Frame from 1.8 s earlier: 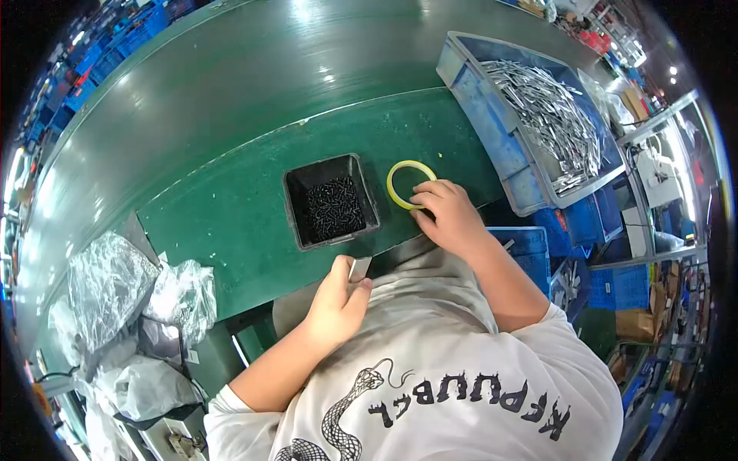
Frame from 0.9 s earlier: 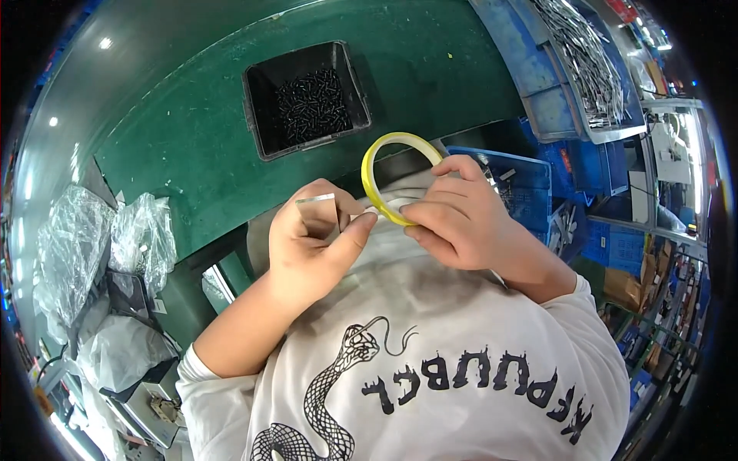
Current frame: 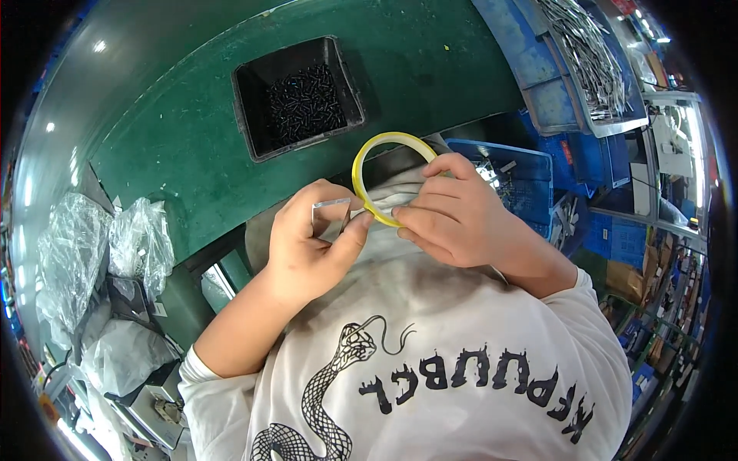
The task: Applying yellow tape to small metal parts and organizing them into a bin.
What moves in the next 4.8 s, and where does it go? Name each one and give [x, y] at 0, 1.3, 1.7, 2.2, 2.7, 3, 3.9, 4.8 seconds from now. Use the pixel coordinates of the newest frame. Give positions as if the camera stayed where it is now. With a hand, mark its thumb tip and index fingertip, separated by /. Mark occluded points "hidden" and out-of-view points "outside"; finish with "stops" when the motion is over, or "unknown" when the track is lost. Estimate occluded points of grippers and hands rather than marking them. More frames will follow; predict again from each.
flat metal strip: [330, 217] [334, 214] [334, 216] [330, 212] [336, 206] [338, 209] [335, 234] [352, 231]
left hand: [363, 222]/[356, 205] [358, 210]/[350, 196] [358, 211]/[352, 201] [359, 206]/[352, 195] [361, 208]/[351, 210] [358, 210]/[351, 203] [358, 232]/[346, 215] [370, 251]/[364, 228]
right hand: [401, 231]/[397, 215] [402, 225]/[396, 210] [403, 225]/[398, 212] [407, 219]/[400, 203] [402, 223]/[398, 214] [399, 225]/[397, 218] [394, 233]/[393, 224] [396, 225]/[377, 214]

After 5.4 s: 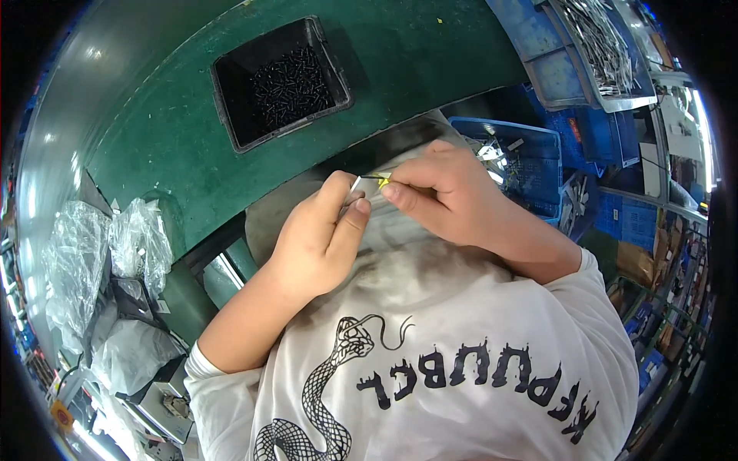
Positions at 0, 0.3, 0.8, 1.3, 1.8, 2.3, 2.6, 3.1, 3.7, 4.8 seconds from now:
yellow tape roll: [390, 176] [388, 178] [386, 180] [403, 182] [393, 162] [403, 154] [399, 157] [402, 152] [406, 150] hidden
flat metal strip: [354, 192] [358, 194] [359, 197] [349, 190] [335, 182] [336, 178] [337, 183] [336, 171] [337, 181] [294, 138]
left hand: [362, 206]/[354, 200] [365, 209]/[354, 205] [365, 214]/[357, 205] [358, 208]/[340, 179] [341, 187]/[338, 149] [335, 178]/[338, 145] [339, 182]/[340, 149] [334, 181]/[331, 167] [329, 180]/[336, 170] [296, 50]/[299, 70]
right hand: [388, 198]/[398, 196] [384, 201]/[393, 197] [382, 206]/[395, 201] [383, 211]/[369, 167] [407, 195]/[376, 170] [415, 182]/[377, 157] [414, 187]/[375, 160] [403, 192]/[373, 166] [412, 184]/[374, 155] [364, 60]/[339, 58]

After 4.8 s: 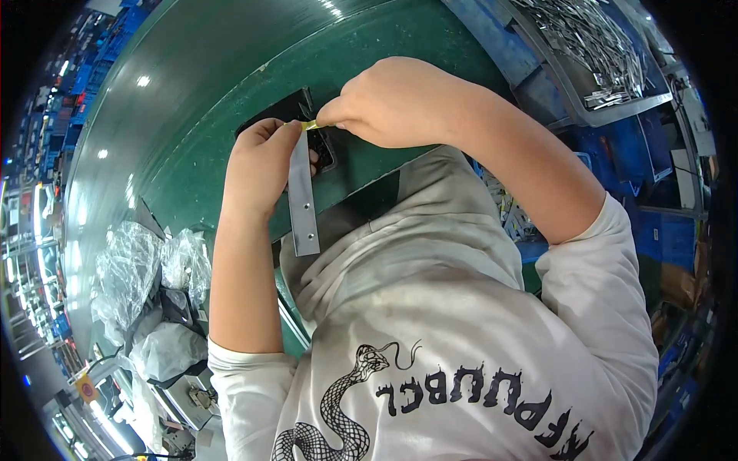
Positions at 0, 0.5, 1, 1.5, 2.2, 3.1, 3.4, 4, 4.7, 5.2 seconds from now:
flat metal strip: [302, 191] [301, 190] [303, 180] [268, 246] hidden hidden hidden hidden hidden hidden
flat metal strip: hidden hidden hidden hidden hidden hidden hidden hidden [345, 239] [327, 214]
left hand: [296, 120]/[302, 135] [296, 118]/[302, 132] [291, 114]/[299, 128] [246, 171]/[265, 182] [398, 251]/[383, 185] [351, 243]/[348, 233] [349, 244]/[346, 236] [354, 246]/[350, 240] [330, 233]/[340, 202] [334, 225]/[332, 219]
right hand: [348, 123]/[331, 122] [346, 124]/[329, 123] [351, 121]/[330, 117] [392, 155]/[364, 136] [489, 216]/[484, 200] [587, 56]/[588, 52] [582, 60]/[588, 58] [556, 28]/[564, 32] [345, 225]/[348, 241] [403, 131]/[399, 113]

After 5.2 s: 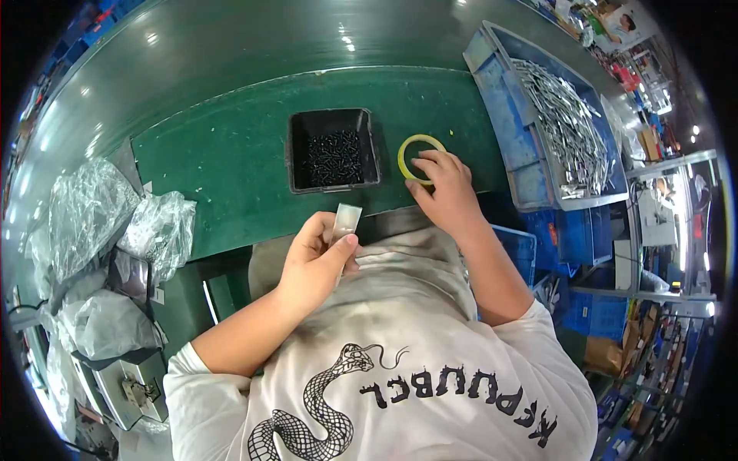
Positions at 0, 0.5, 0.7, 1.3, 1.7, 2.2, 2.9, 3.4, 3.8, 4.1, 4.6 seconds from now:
yellow tape roll: [422, 159] [392, 233] [388, 236] [389, 237] [390, 237] [394, 231] stops
flat metal strip: [345, 224] [327, 252] [334, 263] [336, 267] [338, 272] [334, 264] [353, 274] [348, 266] [355, 238] [360, 244] [358, 245]
left hand: [350, 236]/[347, 230] [365, 259]/[357, 248] [364, 268]/[358, 254] [363, 270]/[361, 255] [364, 273]/[362, 264] [356, 258]/[358, 244] [353, 268]/[352, 255] [360, 278]/[357, 270] [352, 240]/[359, 238] [358, 251]/[362, 246] [360, 253]/[362, 246]
right hand: [420, 177]/[422, 161] [395, 270]/[395, 259] [388, 276]/[390, 264] unknown

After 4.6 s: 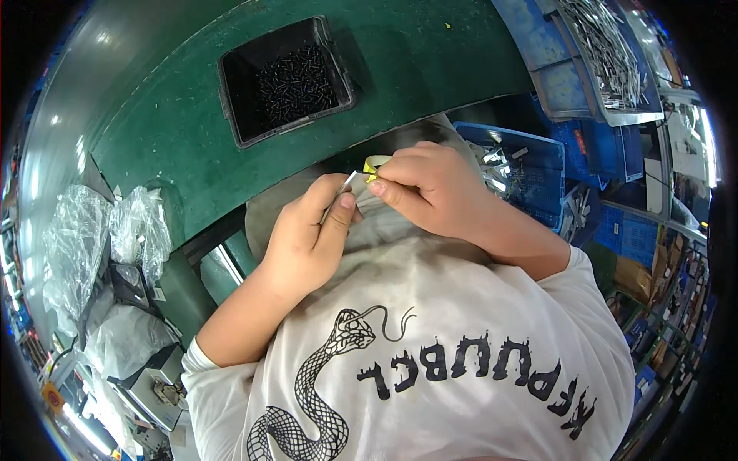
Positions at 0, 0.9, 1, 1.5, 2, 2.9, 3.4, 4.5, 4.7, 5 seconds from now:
yellow tape roll: [383, 164] [387, 180] [382, 165] [385, 158] [388, 158] [393, 153] [394, 150] hidden hidden hidden
flat metal strip: [347, 188] [332, 183] [330, 183] [331, 180] [334, 182] [333, 176] [328, 182] [312, 157] [309, 146] [308, 134]
left hand: [350, 198]/[353, 187] [338, 194]/[331, 163] [335, 190]/[329, 153] [336, 185]/[333, 159] [338, 188]/[331, 156] [332, 189]/[331, 174] [322, 184]/[327, 170] [312, 63]/[322, 86] [309, 51]/[319, 74] [308, 48]/[318, 72]
right hand: [375, 192]/[384, 186] [376, 206]/[363, 161] [383, 202]/[362, 170] [383, 191]/[359, 168] [387, 190]/[361, 165] [388, 191]/[363, 166] [390, 187]/[365, 159] [378, 85]/[350, 74] [370, 60]/[350, 62] [366, 50]/[346, 56]

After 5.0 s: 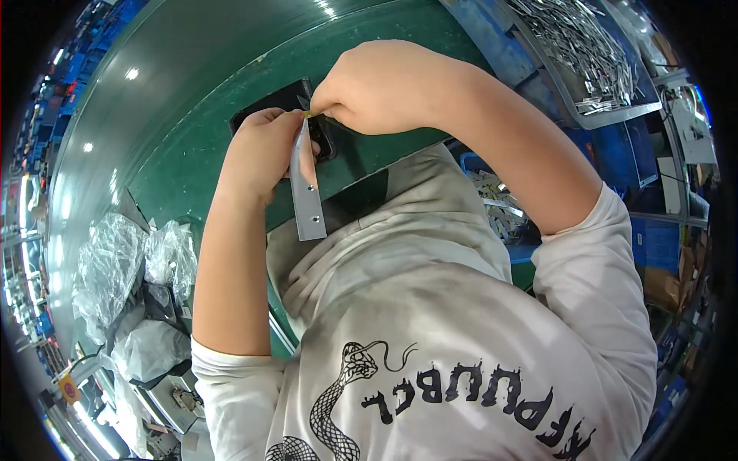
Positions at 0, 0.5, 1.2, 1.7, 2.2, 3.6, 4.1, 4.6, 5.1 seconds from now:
flat metal strip: [306, 181] [306, 180] [306, 175] [283, 255] [465, 226] hidden hidden hidden hidden
flat metal strip: hidden hidden hidden hidden hidden hidden [512, 19] [418, 120] [336, 222]
left hand: [298, 108]/[310, 127] [295, 106]/[307, 124] [292, 109]/[303, 127] [259, 201]/[287, 201] [396, 250]/[397, 215] [337, 241]/[335, 227] [343, 253]/[341, 246] [359, 273]/[349, 214] [350, 241]/[348, 237]
right hand: [342, 106]/[330, 111] [338, 106]/[325, 107] [356, 106]/[340, 101] [394, 185]/[377, 162] [474, 219]/[468, 201] [532, 94]/[536, 88] [544, 55]/[539, 52] [362, 269]/[350, 259] [404, 139]/[402, 130]

